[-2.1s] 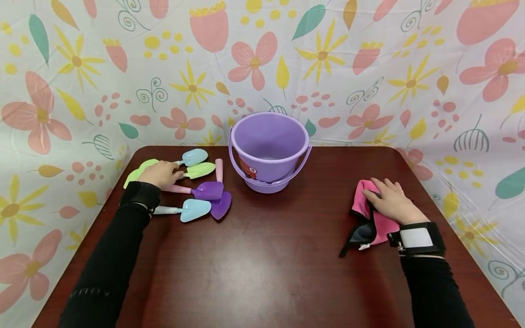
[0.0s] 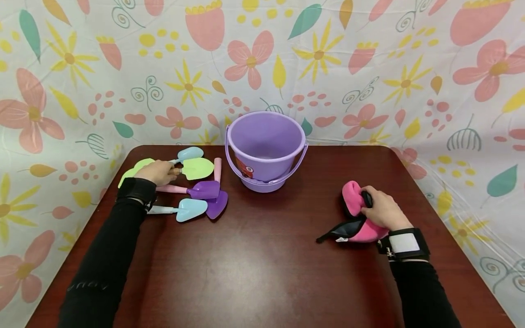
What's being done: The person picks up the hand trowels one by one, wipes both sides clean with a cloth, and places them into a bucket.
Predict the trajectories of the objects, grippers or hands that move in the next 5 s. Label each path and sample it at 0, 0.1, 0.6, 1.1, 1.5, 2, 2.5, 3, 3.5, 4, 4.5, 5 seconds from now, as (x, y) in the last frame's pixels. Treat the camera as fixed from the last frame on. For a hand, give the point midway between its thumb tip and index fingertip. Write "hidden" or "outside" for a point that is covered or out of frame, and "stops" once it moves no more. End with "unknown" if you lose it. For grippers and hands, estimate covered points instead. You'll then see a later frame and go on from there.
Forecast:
green trowel with wooden handle: (185, 169) (183, 170) (179, 172) (189, 183) (212, 192) (239, 193) (251, 181) (253, 177) (255, 172) (257, 167) (261, 164) (261, 164)
pink and dark gray cloth: (360, 217) (359, 214) (351, 205) (342, 200) (321, 200) (291, 199) (273, 191) (272, 180) (270, 178) (279, 175) (294, 169) (282, 172)
left hand: (182, 176) (181, 175) (175, 179) (188, 191) (210, 199) (236, 200) (252, 185) (252, 176) (254, 175) (258, 176) (258, 177) (262, 174)
right hand: (369, 200) (368, 198) (362, 188) (354, 180) (334, 177) (303, 175) (287, 171) (278, 167) (279, 166) (292, 160) (306, 153) (295, 157)

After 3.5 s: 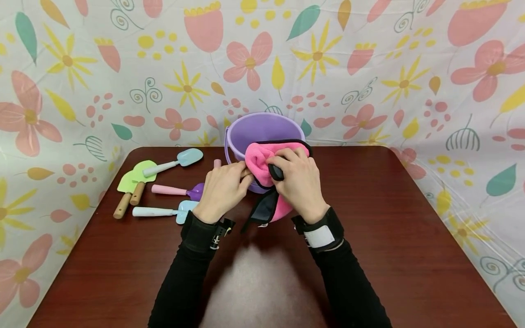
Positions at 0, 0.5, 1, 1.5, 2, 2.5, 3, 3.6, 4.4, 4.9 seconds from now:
green trowel with wooden handle: (255, 173) (257, 168) (260, 165) (260, 165) (261, 165) (262, 164) (263, 164) (261, 164) (266, 165) (270, 166)
pink and dark gray cloth: (271, 179) (280, 175) (292, 169) (281, 173) (269, 174) (275, 169) (298, 163) (284, 168) (271, 171) (300, 162)
left hand: (254, 177) (258, 177) (258, 178) (262, 175) (254, 175) (262, 172) (265, 173) (262, 174) (259, 176) (268, 180)
right hand: (279, 167) (292, 161) (306, 153) (295, 158) (277, 164) (285, 158) (313, 148) (300, 153) (282, 159) (316, 147)

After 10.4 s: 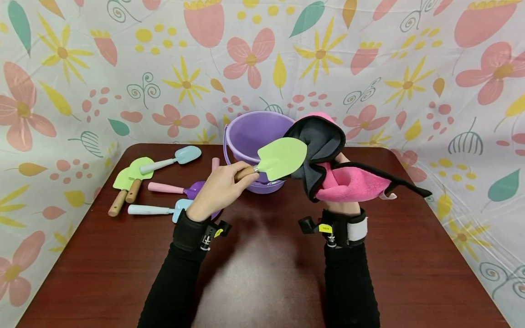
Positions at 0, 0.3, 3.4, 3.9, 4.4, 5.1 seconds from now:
green trowel with wooden handle: (261, 166) (257, 160) (262, 171) (253, 153) (254, 136) (254, 143)
pink and dark gray cloth: (326, 163) (318, 166) hidden (354, 158) (365, 174) (374, 202)
left hand: (266, 176) (262, 171) (262, 182) (256, 161) (253, 140) (257, 141)

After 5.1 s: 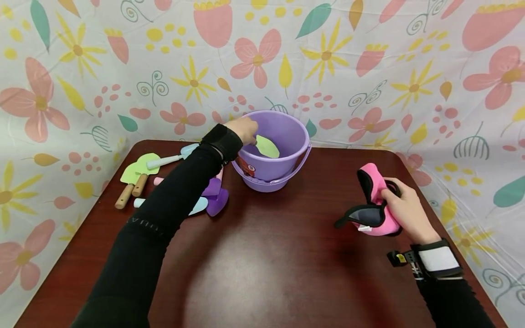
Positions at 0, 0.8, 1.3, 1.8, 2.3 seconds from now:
pink and dark gray cloth: (377, 204) (378, 220) (372, 220) (371, 221) hidden
right hand: (389, 185) (396, 200) (388, 201) (387, 201) unknown

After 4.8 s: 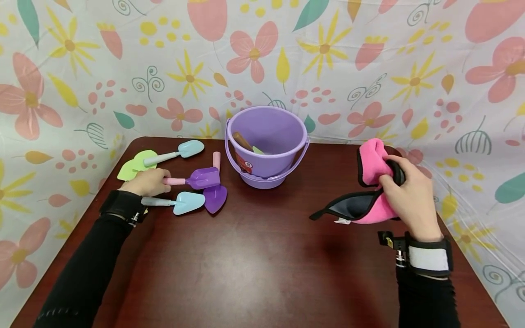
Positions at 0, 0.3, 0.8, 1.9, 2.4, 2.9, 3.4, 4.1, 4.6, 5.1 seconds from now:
pink and dark gray cloth: (373, 186) (356, 182) (333, 180) (292, 179) (279, 173) (285, 174) (295, 167) (273, 168) (279, 169) (297, 167)
purple square trowel with pink handle: (189, 180) (192, 182) (213, 192) (265, 171) (253, 163) (260, 160) (262, 155) (251, 162) (257, 162) (270, 158)
left hand: (177, 186) (180, 187) (205, 196) (256, 178) (255, 168) (254, 168) (253, 166) (258, 163) (262, 167) (262, 168)
right hand: (395, 165) (379, 160) (355, 156) (311, 154) (287, 161) (294, 162) (309, 152) (283, 159) (289, 158) (312, 151)

